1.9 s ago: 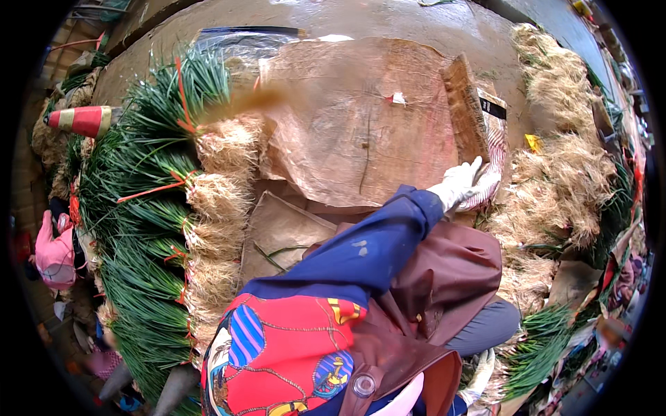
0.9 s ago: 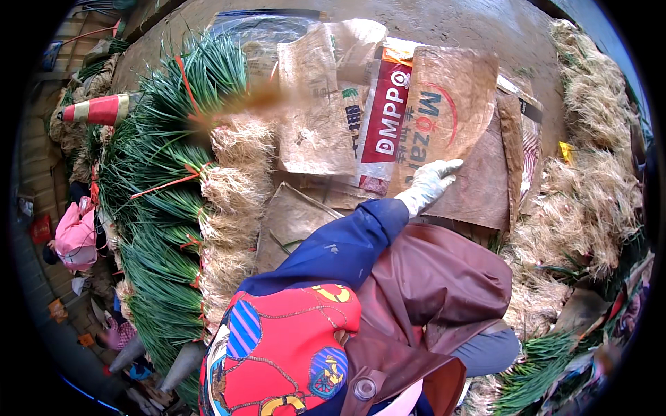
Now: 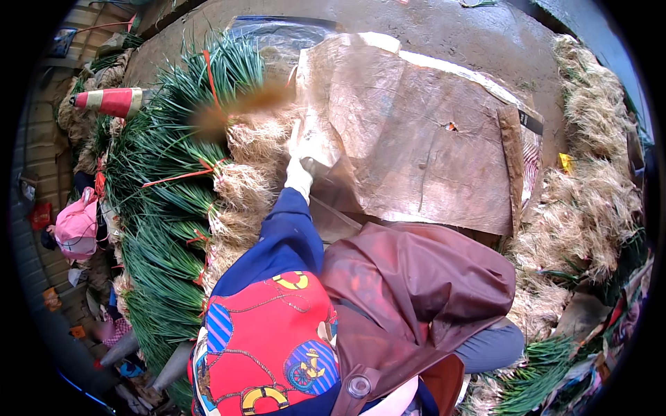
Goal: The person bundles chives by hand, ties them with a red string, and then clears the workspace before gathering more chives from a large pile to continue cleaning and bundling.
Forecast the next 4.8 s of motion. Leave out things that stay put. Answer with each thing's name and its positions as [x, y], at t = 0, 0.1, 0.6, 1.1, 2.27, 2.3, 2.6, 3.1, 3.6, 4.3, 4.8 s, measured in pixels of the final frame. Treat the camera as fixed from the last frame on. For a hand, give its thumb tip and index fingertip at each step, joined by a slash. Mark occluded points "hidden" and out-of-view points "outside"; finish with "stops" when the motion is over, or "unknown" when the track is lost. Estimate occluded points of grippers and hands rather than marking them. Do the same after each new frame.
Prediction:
white woven sack with a slit: [315, 130] [315, 117] [424, 20] [439, 124] [453, 127] [452, 128] [452, 138] [440, 157] [446, 135] [519, 204] [519, 204]
left hand: [294, 145]/[302, 147] [292, 136]/[295, 136] [492, 82]/[513, 63] [521, 228]/[531, 202] [307, 150]/[315, 149] [302, 151]/[311, 150] [312, 167]/[296, 159] [334, 185]/[336, 188] [328, 170]/[329, 182] [494, 193]/[496, 181] [530, 288]/[534, 280]
right hand: [475, 347]/[477, 343] [475, 348]/[477, 344] [464, 363]/[467, 360] [463, 379]/[466, 375] [500, 209]/[497, 209] [498, 210]/[496, 208] [502, 226]/[502, 224] [483, 241]/[478, 240] [504, 219]/[500, 217] [462, 320]/[461, 312] [453, 355]/[451, 351]

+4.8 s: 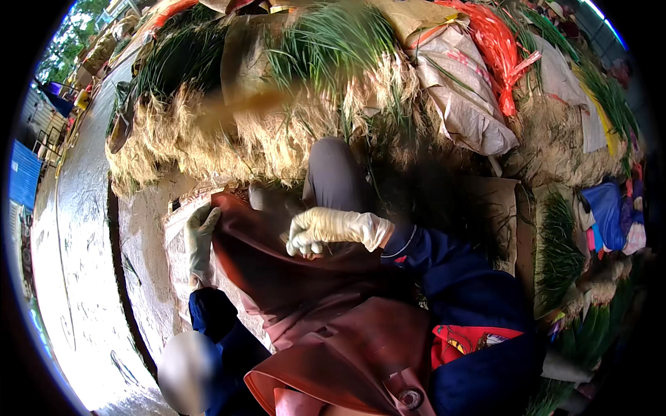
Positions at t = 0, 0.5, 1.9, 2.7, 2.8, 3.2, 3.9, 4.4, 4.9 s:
small bunch of chives: hidden hidden hidden hidden hidden [350, 108] [356, 148] [287, 131] [286, 140]
left hand: [215, 211]/[215, 205] [188, 200]/[191, 201] [286, 126]/[283, 119] [337, 144]/[339, 140] [351, 131]/[355, 128] [351, 134]/[365, 138] [354, 165]/[364, 162] [318, 112]/[333, 109] [318, 125]/[327, 121]
right hand: [296, 245]/[296, 247] [277, 243]/[284, 230] [374, 192]/[381, 190] [394, 66]/[405, 64] [408, 63]/[415, 59] [369, 113]/[358, 120] [392, 151]/[395, 155] [377, 90]/[388, 91] [427, 240]/[439, 237]

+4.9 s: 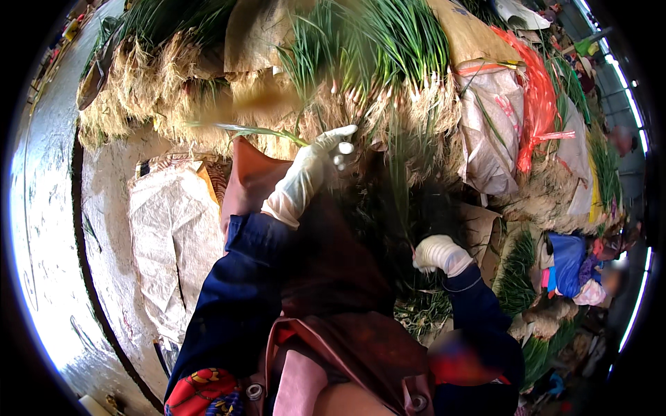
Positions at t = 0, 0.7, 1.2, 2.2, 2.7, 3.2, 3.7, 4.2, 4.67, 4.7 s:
small bunch of chives: [298, 140] [312, 138] [304, 142] [345, 174] [321, 110] [347, 123] [349, 126] [338, 112] stops
left hand: [340, 134]/[351, 131] [355, 136]/[364, 133] [346, 143]/[356, 137] [357, 184]/[378, 188] [346, 111]/[363, 114] [375, 135]/[377, 137] [367, 135]/[372, 152] [354, 119]/[370, 126] [349, 119]/[364, 116] [352, 121]/[369, 119]
right hand: [412, 269]/[424, 268] [418, 85]/[419, 84] [373, 99]/[387, 95] [386, 159]/[383, 165] [423, 90]/[435, 89] [387, 137]/[393, 120] [378, 128]/[382, 96] [410, 110]/[408, 104] [382, 97]/[387, 98] [379, 100]/[381, 102]

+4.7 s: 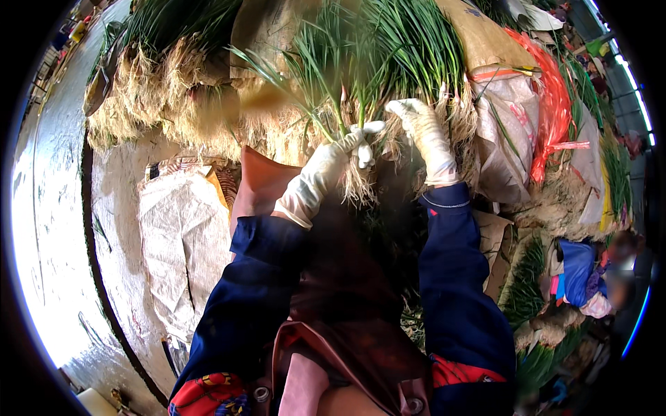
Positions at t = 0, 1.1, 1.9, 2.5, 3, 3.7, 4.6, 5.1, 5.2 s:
small bunch of chives: [343, 123] [299, 98] [257, 95] [300, 127] [302, 118] [291, 118] [311, 125] [319, 130] [315, 130]
left hand: [361, 130]/[380, 127] [317, 83]/[333, 78] [281, 87]/[296, 73] [330, 130]/[337, 131] [325, 122]/[332, 107] [316, 122]/[325, 117] [339, 140]/[343, 140] [340, 147]/[346, 146] [334, 145]/[342, 144]
right hand: [390, 106]/[392, 107] [386, 86]/[392, 55] [365, 110]/[375, 107] [349, 134]/[357, 126] [380, 115]/[390, 109] [404, 65]/[396, 69] [341, 115]/[353, 116] [357, 119]/[348, 120] [354, 117]/[347, 116]

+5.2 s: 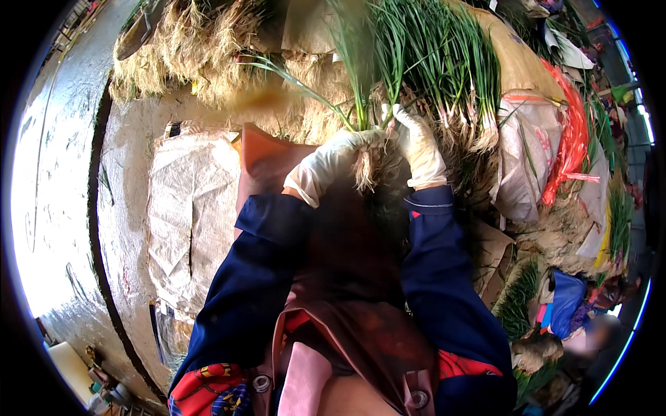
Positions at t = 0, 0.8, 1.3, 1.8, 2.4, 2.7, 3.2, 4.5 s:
small bunch of chives: [362, 114] [350, 117] [353, 116] [329, 106] [327, 109] [333, 108] [330, 107] [356, 111]
left hand: [380, 132]/[386, 133] [373, 132]/[376, 130] [386, 140]/[387, 132] [355, 116]/[361, 106] [350, 114]/[357, 110] [364, 114]/[374, 110] [355, 115]/[361, 111] [376, 123]/[383, 118]
right hand: [400, 111]/[393, 109] [385, 108]/[382, 107] [380, 105]/[383, 105] [412, 185]/[410, 170] [430, 97]/[428, 99] [442, 77]/[433, 78] [386, 83]/[396, 77] [445, 130]/[455, 131]

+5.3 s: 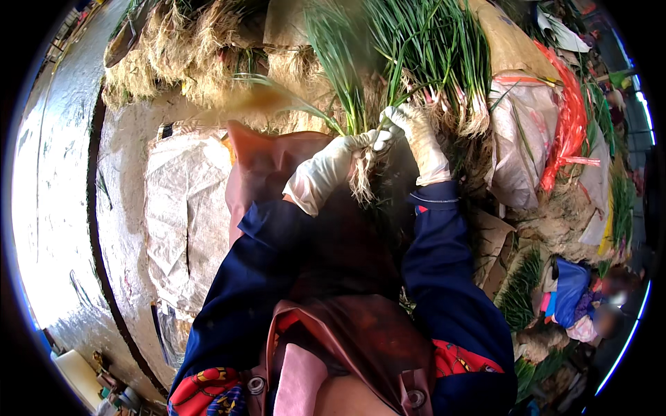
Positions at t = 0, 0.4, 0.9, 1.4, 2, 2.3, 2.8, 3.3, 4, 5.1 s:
small bunch of chives: [354, 116] [353, 123] [358, 129] [346, 95] [366, 123] [362, 128] [348, 107] [371, 119] [375, 125] [354, 101]
left hand: [374, 135]/[387, 137] [372, 141]/[381, 146] [368, 154]/[374, 159] [364, 109]/[377, 110] [390, 144]/[394, 149] [365, 148]/[382, 152] [368, 116]/[384, 118] [395, 136]/[407, 135] [385, 140]/[396, 142] [376, 118]/[390, 116]
right hand: [388, 111]/[386, 114] [412, 191]/[418, 193] [409, 132]/[411, 138] [435, 93]/[451, 99] [394, 130]/[401, 136] [428, 159]/[430, 165] [454, 97]/[460, 97] [429, 131]/[439, 131] [399, 124]/[401, 127] [483, 83]/[472, 81]

